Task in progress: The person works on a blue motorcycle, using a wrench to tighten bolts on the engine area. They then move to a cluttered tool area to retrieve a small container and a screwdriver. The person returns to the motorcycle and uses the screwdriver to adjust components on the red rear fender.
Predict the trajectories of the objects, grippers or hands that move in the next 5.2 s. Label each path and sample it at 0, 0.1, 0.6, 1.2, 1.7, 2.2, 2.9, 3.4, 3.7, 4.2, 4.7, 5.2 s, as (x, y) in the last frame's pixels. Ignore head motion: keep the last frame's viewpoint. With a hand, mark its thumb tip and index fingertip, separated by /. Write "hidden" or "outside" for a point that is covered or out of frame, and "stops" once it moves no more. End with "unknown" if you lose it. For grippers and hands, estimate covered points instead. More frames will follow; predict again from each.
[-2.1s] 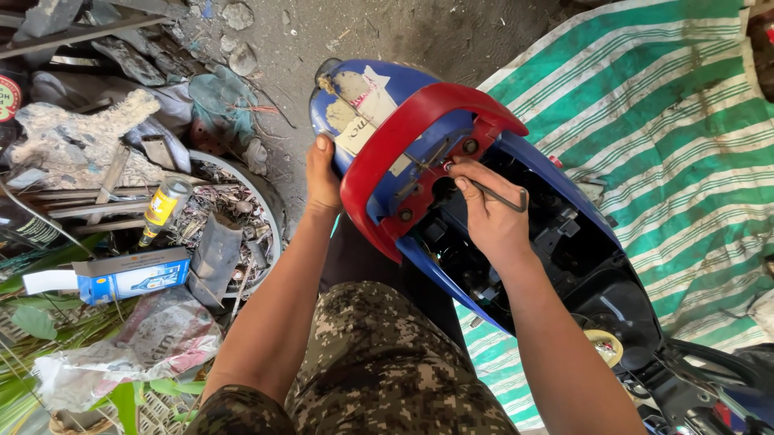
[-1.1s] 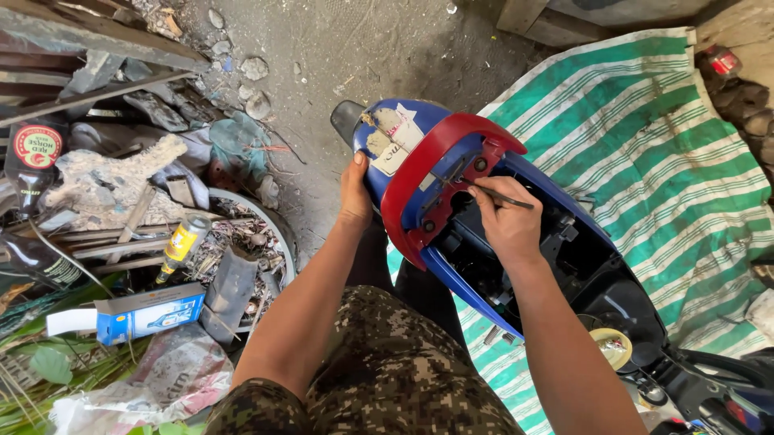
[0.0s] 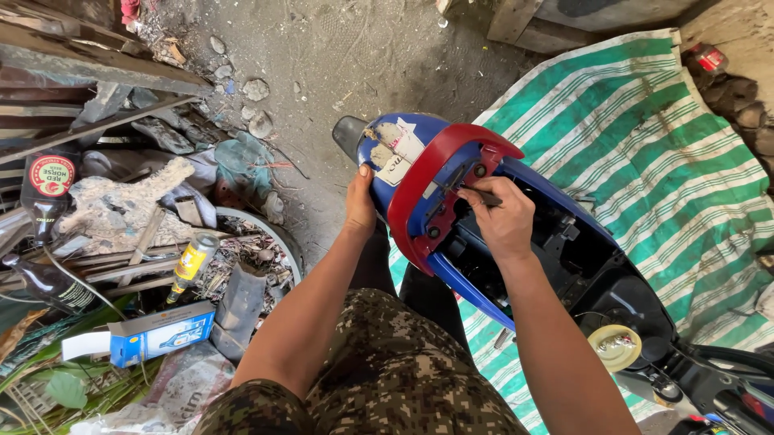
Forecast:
black L-shaped hex key: (484, 197) (482, 202) (497, 202) (492, 203) (494, 192) (580, 255) (626, 391) (609, 378) (613, 384) (664, 377) (584, 346) (539, 327)
small silver bolt: hidden hidden hidden hidden hidden hidden hidden hidden hidden (646, 360) (538, 329) (462, 281)
left hand: (371, 157)/(386, 168) (373, 157)/(388, 168) (374, 160)/(388, 170) (376, 160)/(389, 169) (375, 158)/(388, 167) (369, 184)/(377, 177) (602, 342)/(604, 341) (605, 336)/(608, 331) (611, 337)/(610, 335) (646, 365)/(644, 349) (541, 328)/(539, 323) (456, 278)/(458, 277)
right hand: (465, 186)/(473, 184) (467, 191)/(472, 185) (472, 188)/(472, 182) (462, 189)/(469, 186) (466, 186)/(481, 188) (561, 240)/(547, 242) (618, 381)/(623, 379) (598, 367)/(603, 365) (602, 372)/(606, 368) (647, 379)/(644, 369) (554, 343)/(553, 329) (545, 333)/(531, 318)

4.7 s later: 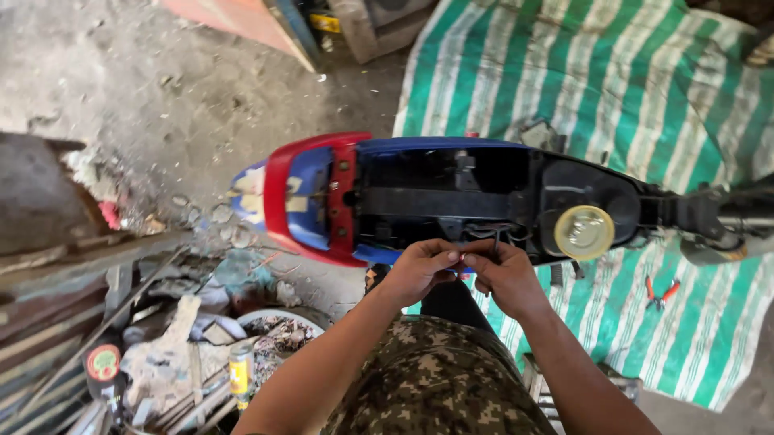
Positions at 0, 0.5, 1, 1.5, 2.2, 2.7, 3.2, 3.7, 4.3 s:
black L-shaped hex key: (493, 245) (404, 252) (386, 258) (378, 244) (362, 211) (346, 209) (342, 205) stops
small silver bolt: (461, 256) (369, 254) (359, 256) (362, 235) (351, 210) (323, 214) (331, 212) stops
left hand: (459, 253)/(462, 251) (359, 256)/(364, 255) (348, 254)/(355, 254) (350, 235)/(361, 235) (353, 215)/(354, 206) (354, 242)/(366, 237) (287, 239)/(313, 227) (288, 230)/(311, 222) (286, 229)/(311, 222)
right hand: (465, 259)/(463, 248) (408, 253)/(397, 249) (386, 260)/(377, 253) (364, 244)/(356, 242) (342, 210)/(335, 210) (331, 214)/(324, 215) (332, 210)/(334, 208) (327, 210)/(330, 209) (334, 207)/(333, 207)

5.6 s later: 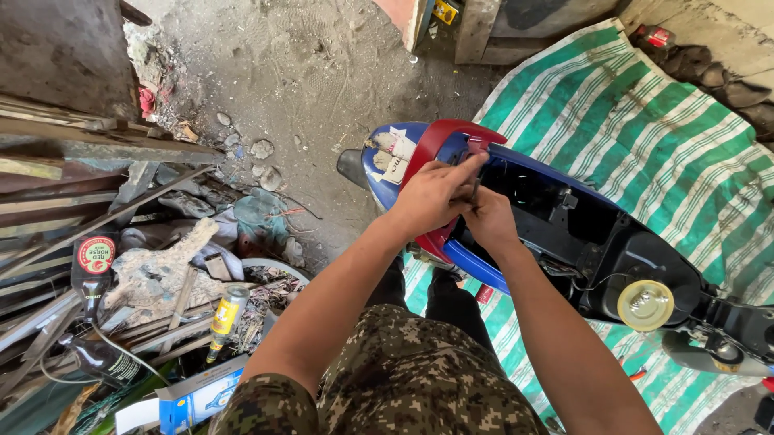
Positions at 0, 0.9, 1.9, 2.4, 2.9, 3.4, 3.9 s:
black L-shaped hex key: (474, 193) (463, 201) (472, 209) (462, 206) (460, 202) (457, 197) (454, 193)
left hand: (467, 205)/(481, 157) (465, 204)/(467, 192) (423, 162)/(422, 141) (421, 163)/(419, 145) stops
right hand: (459, 194)/(454, 198) (457, 200)/(458, 207) (480, 212)/(476, 206) (464, 205)/(460, 202) (454, 200)/(451, 202) (457, 198)/(455, 203) (454, 201)/(456, 212)

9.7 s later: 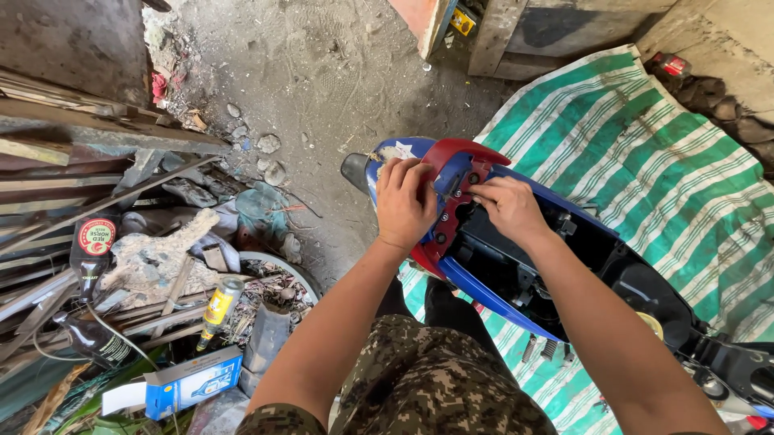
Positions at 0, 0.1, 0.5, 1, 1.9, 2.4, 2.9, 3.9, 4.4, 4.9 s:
black L-shaped hex key: (475, 197) (473, 196) (469, 216) (465, 241) (468, 198) (512, 159) (496, 144) (487, 145) (490, 147) (511, 166)
right hand: (476, 194)/(468, 189) (471, 194)/(465, 189) (469, 191)/(467, 193) (458, 204)/(456, 200) (471, 196)/(465, 191) (466, 187)/(464, 190) (463, 195)/(466, 190) (466, 196)/(467, 192) (466, 195)/(468, 189) (463, 195)/(477, 188)

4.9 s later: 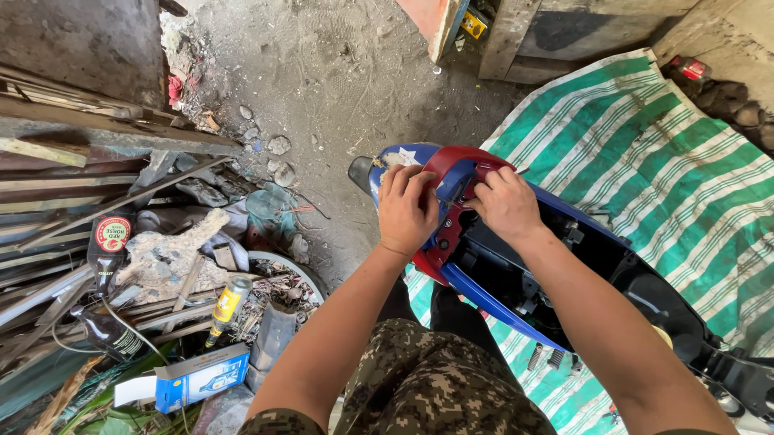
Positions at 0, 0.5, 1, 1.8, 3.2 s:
black L-shaped hex key: (519, 174) hidden hidden (465, 207) (466, 203)
right hand: (469, 202)/(484, 195) (466, 204)/(468, 197) (467, 205)/(491, 193) (466, 204)/(491, 212) (468, 205)/(476, 215)

